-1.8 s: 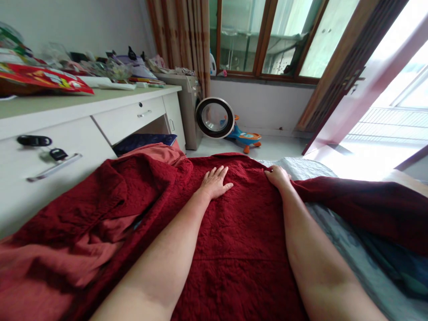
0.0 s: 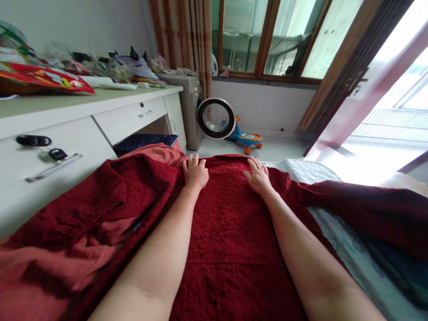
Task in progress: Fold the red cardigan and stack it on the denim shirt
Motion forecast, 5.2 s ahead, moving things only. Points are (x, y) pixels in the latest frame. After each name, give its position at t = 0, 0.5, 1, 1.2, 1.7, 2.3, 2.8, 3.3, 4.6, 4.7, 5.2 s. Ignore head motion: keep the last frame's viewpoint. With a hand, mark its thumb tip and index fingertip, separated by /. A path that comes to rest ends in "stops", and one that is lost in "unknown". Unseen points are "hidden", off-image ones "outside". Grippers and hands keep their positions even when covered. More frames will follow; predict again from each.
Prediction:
left hand: (206, 169)/(206, 162) (199, 162)/(195, 164) (201, 169)/(207, 167) (194, 165)/(198, 162) (199, 158)/(203, 159) (196, 162)/(197, 155) (227, 178)/(221, 168) (216, 173)/(206, 166) unknown
right hand: (245, 172)/(247, 161) (236, 180)/(237, 169) unknown

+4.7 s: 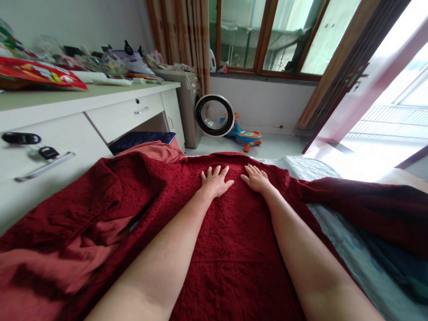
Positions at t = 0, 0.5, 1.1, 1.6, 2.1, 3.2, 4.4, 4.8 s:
left hand: (233, 181)/(227, 167) (233, 181)/(227, 168) (233, 181)/(230, 169) (233, 181)/(229, 169) (232, 179)/(226, 167) (221, 164)/(214, 160) (218, 166)/(215, 158) (217, 165)/(214, 162)
right hand: (241, 175)/(245, 166) (249, 171)/(255, 166) (233, 178)/(230, 168) (233, 176)/(236, 167) (239, 173)/(243, 165) unknown

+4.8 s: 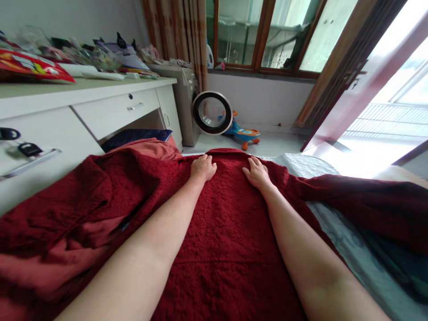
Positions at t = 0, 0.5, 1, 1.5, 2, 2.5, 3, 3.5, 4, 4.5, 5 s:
red cardigan: (231, 230) (230, 229) (226, 229) (220, 230) (215, 240) (223, 240) (221, 247) (222, 250) (224, 251) (230, 268) (229, 276)
left hand: (215, 163)/(212, 160) (209, 163)/(207, 161) (209, 167)/(205, 159) (205, 182)/(201, 173) (181, 202)/(182, 189) (236, 243)/(230, 215) (234, 241)/(228, 214) (233, 240)/(228, 216) (230, 243)/(227, 222) (232, 302)/(237, 287) outside
right hand: (243, 167)/(248, 159) (243, 168)/(252, 164) (233, 174)/(235, 167) (234, 173)/(237, 166) (234, 173)/(237, 167) (244, 174)/(243, 168) (238, 211)/(239, 195) (273, 217)/(276, 201) (290, 224)/(292, 208) (280, 274)/(276, 245) outside/(264, 287)

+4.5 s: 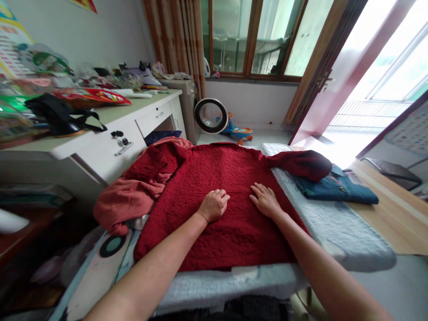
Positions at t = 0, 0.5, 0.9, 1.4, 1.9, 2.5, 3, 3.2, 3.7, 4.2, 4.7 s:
left hand: (227, 201)/(229, 199) (222, 224)/(224, 209) (220, 231)/(224, 218) (233, 256)/(231, 253) (231, 255)/(231, 257) (226, 259)/(230, 255) (235, 266)/(231, 260) (234, 244)/(236, 237) (234, 242)/(236, 226) (235, 244)/(236, 223) (235, 245)/(237, 223)
right hand: (250, 196)/(251, 187) (243, 211)/(242, 200) (241, 214)/(241, 202) (242, 214)/(241, 203) (239, 243)/(235, 229) (243, 254)/(243, 256) (244, 246)/(243, 252) (266, 231)/(262, 227) (293, 223)/(297, 216) (305, 231)/(303, 218) (261, 209)/(264, 196)

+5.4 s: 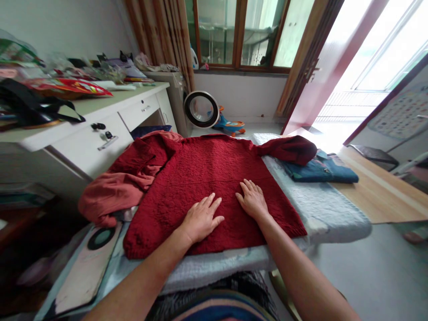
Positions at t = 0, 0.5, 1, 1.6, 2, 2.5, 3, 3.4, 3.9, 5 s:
left hand: (221, 217)/(221, 199) (187, 194)/(180, 183) (178, 206)/(171, 192) (177, 207)/(171, 194) (177, 208)/(168, 194) (197, 198)/(192, 186) (227, 195)/(224, 184) (228, 196)/(224, 184) (227, 196)/(224, 184) (226, 191)/(222, 180)

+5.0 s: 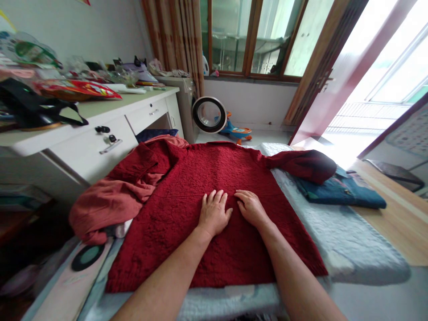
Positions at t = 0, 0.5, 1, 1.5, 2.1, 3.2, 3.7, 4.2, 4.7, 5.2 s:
right hand: (239, 201)/(232, 196) (254, 195)/(251, 193) (260, 193)/(266, 190) (263, 193)/(265, 189) (272, 195)/(270, 193) (259, 194)/(261, 191) (270, 195)/(269, 192) (261, 192)/(257, 189) (249, 198)/(242, 199) (244, 199)/(236, 198)

